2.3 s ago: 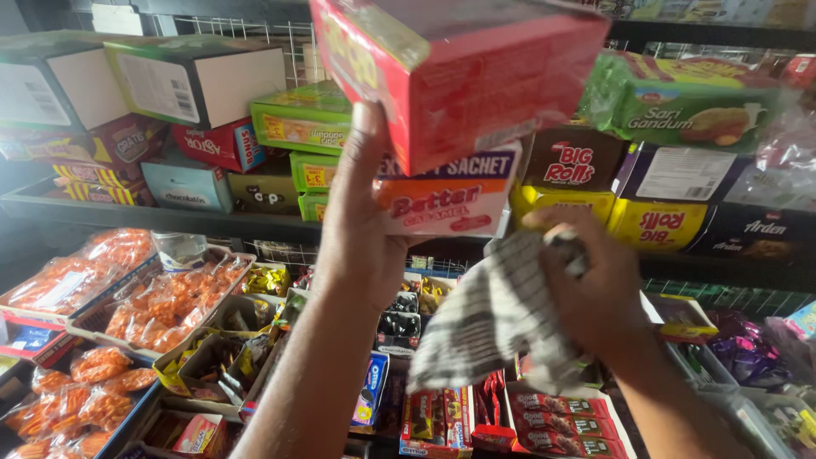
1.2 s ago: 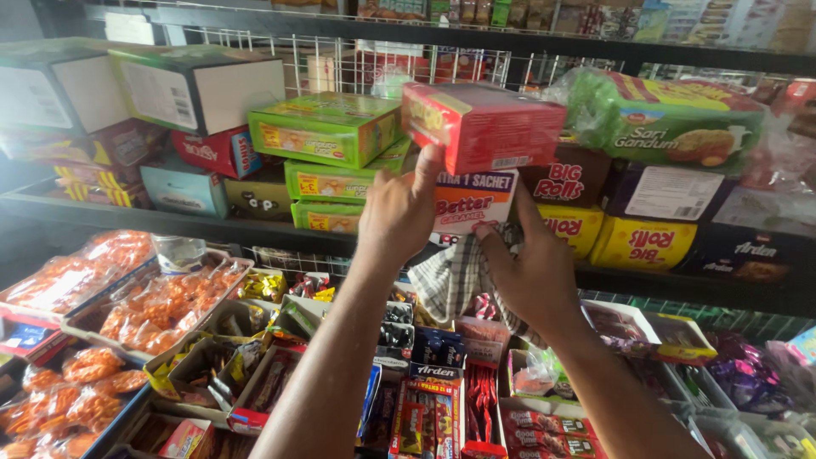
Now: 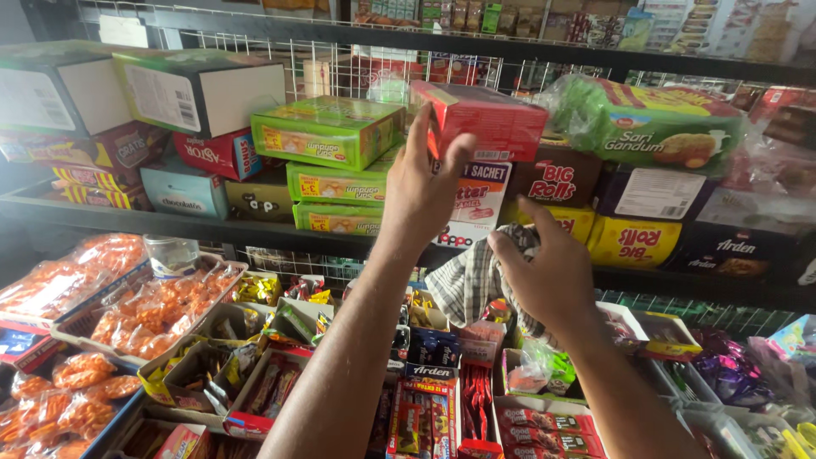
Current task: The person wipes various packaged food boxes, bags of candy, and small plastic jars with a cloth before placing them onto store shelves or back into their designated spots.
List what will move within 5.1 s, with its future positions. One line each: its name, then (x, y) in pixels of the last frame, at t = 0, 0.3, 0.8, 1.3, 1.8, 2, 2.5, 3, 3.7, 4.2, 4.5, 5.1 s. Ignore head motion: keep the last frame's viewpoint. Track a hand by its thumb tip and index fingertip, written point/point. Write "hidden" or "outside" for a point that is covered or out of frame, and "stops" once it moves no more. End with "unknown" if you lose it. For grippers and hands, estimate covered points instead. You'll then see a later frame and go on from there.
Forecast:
checkered cloth: (474, 278) (478, 273) (469, 277) (469, 275) (465, 273) (476, 284) (337, 234) (337, 237) (426, 360) outside (149, 383) (191, 439)
green Sari Gandum box: (328, 131) (328, 131) (328, 131) (328, 131) (328, 131) (328, 131) (313, 131) (315, 140) (232, 272) (205, 404) outside outside
left hand: (470, 138)/(423, 102) (428, 133)/(416, 108) (449, 170)/(418, 117) (449, 180)/(417, 125) (454, 172)/(416, 122) (424, 175)/(398, 140) (280, 131)/(250, 130) (240, 123)/(257, 142) (161, 348)/(175, 288) outside outside outside
right hand: (497, 243)/(523, 211) (503, 229)/(530, 187) (474, 236)/(506, 186) (475, 222)/(493, 187) (478, 222)/(503, 196) (488, 232)/(515, 215) (342, 167)/(375, 95) (353, 179)/(376, 132) (453, 290)/(477, 247) outside (132, 423)/(111, 385) (211, 454)/(186, 425)

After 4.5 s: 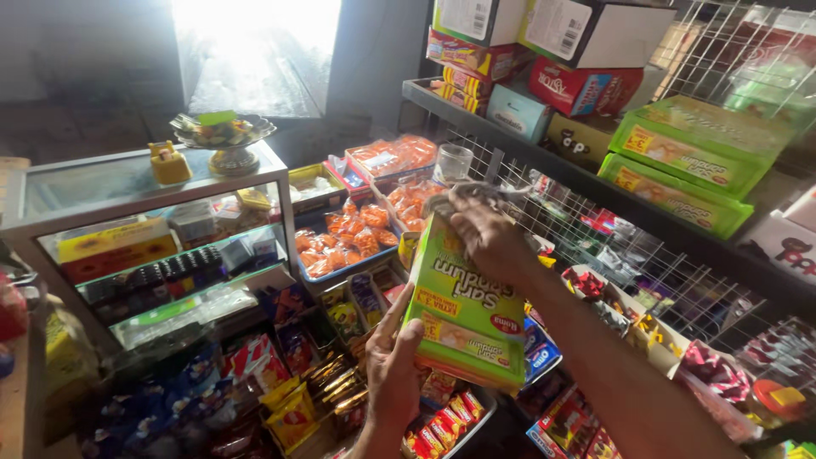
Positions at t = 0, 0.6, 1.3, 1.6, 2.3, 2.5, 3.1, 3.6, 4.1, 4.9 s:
checkered cloth: (469, 199) (458, 257) (477, 241) (456, 249) (411, 324) (398, 296) (512, 289) (509, 345) (602, 295) (658, 307)
green Sari Gandum box: (469, 300) (424, 306) (438, 318) (474, 352) (455, 296) (419, 327) (438, 322) (442, 288) (510, 263) (577, 152)
left hand: (414, 322)/(412, 285) (376, 337)/(374, 307) (372, 346)/(387, 315) (426, 339)/(424, 308) (442, 346)/(389, 302) (429, 342)/(366, 297) (373, 331)/(353, 306) (374, 318)/(370, 299) (446, 281)/(450, 256) (501, 191)/(516, 160)
right hand: (453, 216)/(449, 189) (464, 274)/(459, 246) (477, 244)/(473, 232) (441, 280)/(423, 254) (430, 310)/(426, 303) (437, 284)/(432, 282) (534, 294)/(528, 289) (492, 366)/(487, 357) (561, 317)/(563, 301) (707, 322)/(690, 329)

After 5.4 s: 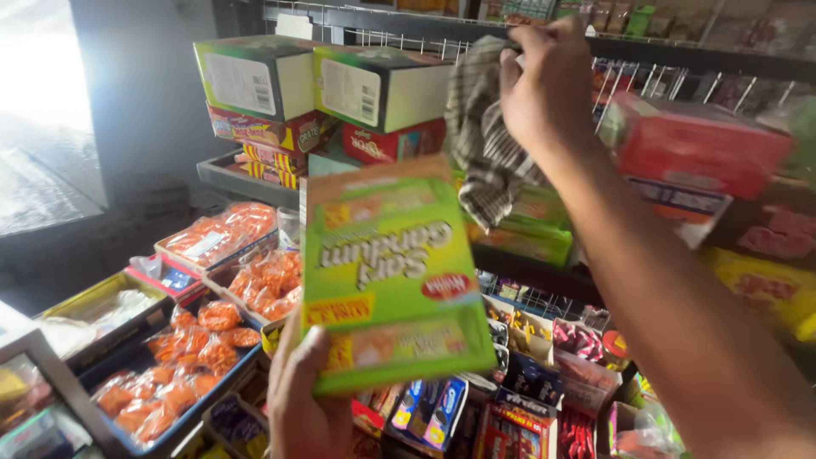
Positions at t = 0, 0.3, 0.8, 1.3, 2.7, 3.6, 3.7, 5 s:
checkered cloth: (485, 128) (503, 165) (567, 208) hidden (526, 278) (546, 276) (535, 288) (515, 283)
green Sari Gandum box: (389, 274) (379, 295) (369, 281) (404, 178) (554, 113) (530, 147) (518, 150) (490, 179)
green Shrimp Ball box: (380, 87) (380, 87) (380, 87) (380, 87) (380, 87) (380, 87) (380, 87) (404, 87)
left hand: (315, 332)/(321, 279) (303, 294)/(316, 252) (313, 273)/(327, 237) (360, 229)/(384, 191) (465, 86)/(464, 93) (482, 126)/(456, 127) (486, 148)/(462, 134) (446, 116)/(341, 43)
right hand: (511, 57)/(513, 36) (470, 125)/(487, 121) (527, 135)/(540, 144) (517, 163)/(522, 165) (579, 336)/(562, 299) (593, 313)/(583, 276) (579, 320)/(568, 282) (551, 314)/(548, 282)

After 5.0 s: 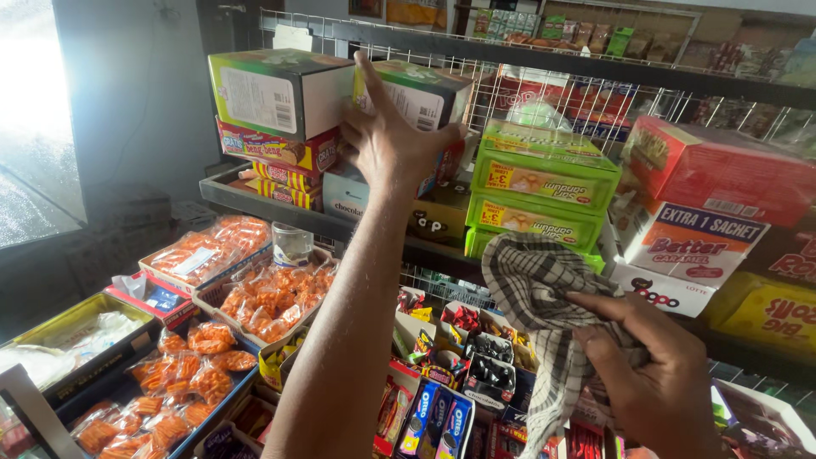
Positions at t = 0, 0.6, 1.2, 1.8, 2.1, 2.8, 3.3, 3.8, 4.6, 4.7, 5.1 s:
checkered cloth: (542, 300) (487, 320) outside outside outside outside outside outside outside outside (327, 439)
green Shrimp Ball box: (414, 99) (364, 157) (278, 398) (227, 399) outside outside outside outside outside (252, 458) outside
left hand: (460, 129)/(357, 53) (417, 250)/(235, 184) outside outside outside outside outside outside outside outside outside
right hand: (583, 332)/(576, 298) (544, 283)/(511, 273) (352, 414)/(325, 360) outside outside/(214, 450) outside (239, 437)/(226, 421) (269, 432)/(251, 412) outside outside (311, 380)/(310, 367)

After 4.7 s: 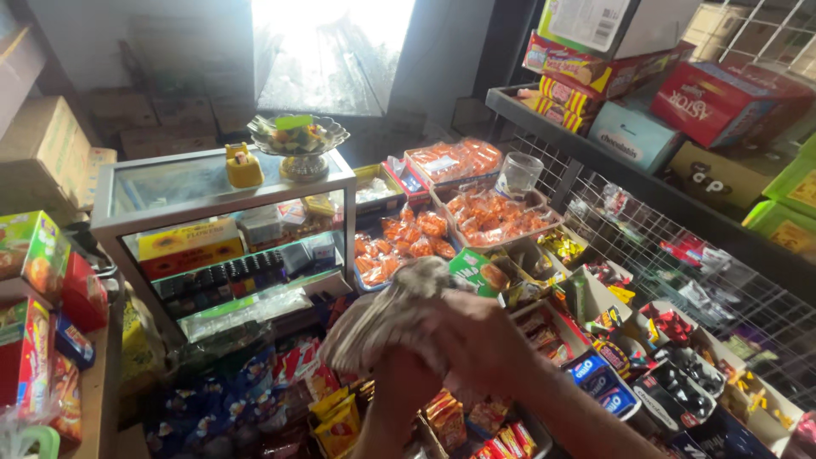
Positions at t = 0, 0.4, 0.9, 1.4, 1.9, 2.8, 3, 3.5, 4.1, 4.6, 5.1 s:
checkered cloth: (383, 319) (517, 302) (488, 255) (447, 296) (493, 319) (624, 230) (615, 267) (591, 296) outside hidden hidden
green Shrimp Ball box: (469, 278) (443, 311) (447, 298) (428, 343) (416, 299) (466, 262) (480, 241) (504, 237) (606, 348) (628, 372) (623, 377)
left hand: (454, 344)/(426, 328) (455, 358)/(400, 307) (402, 304)/(416, 278) (400, 320)/(434, 300) (359, 309)/(387, 283) (393, 279)/(428, 260) (411, 269)/(445, 252) (443, 264)/(469, 253) (578, 353)/(585, 351) (604, 363)/(602, 364) (664, 195)/(634, 165)
right hand: (429, 334)/(425, 325) (525, 253)/(524, 248) (492, 282)/(468, 267) (433, 356)/(425, 329) (502, 356)/(494, 351) (658, 212)/(638, 189) (635, 220)/(623, 214) (577, 266)/(574, 256) (571, 421)/(582, 410) (606, 448)/(613, 446) (596, 442)/(601, 439)

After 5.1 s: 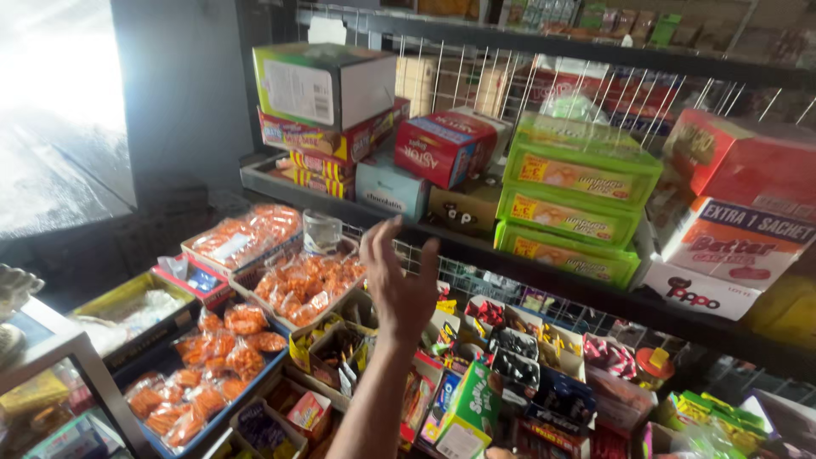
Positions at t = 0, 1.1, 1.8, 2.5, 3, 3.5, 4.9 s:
checkered cloth: hidden (440, 412) (382, 334) (371, 333) (299, 450) outside (276, 457)
red Astor box: (446, 147) (407, 195) (313, 402) (296, 455) outside outside outside
left hand: (431, 244)/(397, 224) (429, 240)/(326, 190) (362, 436)/(264, 382) outside/(209, 436) outside outside/(244, 448) outside/(241, 433)
right hand: (473, 457)/(476, 448) (482, 412)/(479, 382) (337, 291)/(316, 276) (354, 348)/(335, 342) (331, 417)/(340, 379) (262, 390)/(240, 381) (274, 390)/(267, 379)

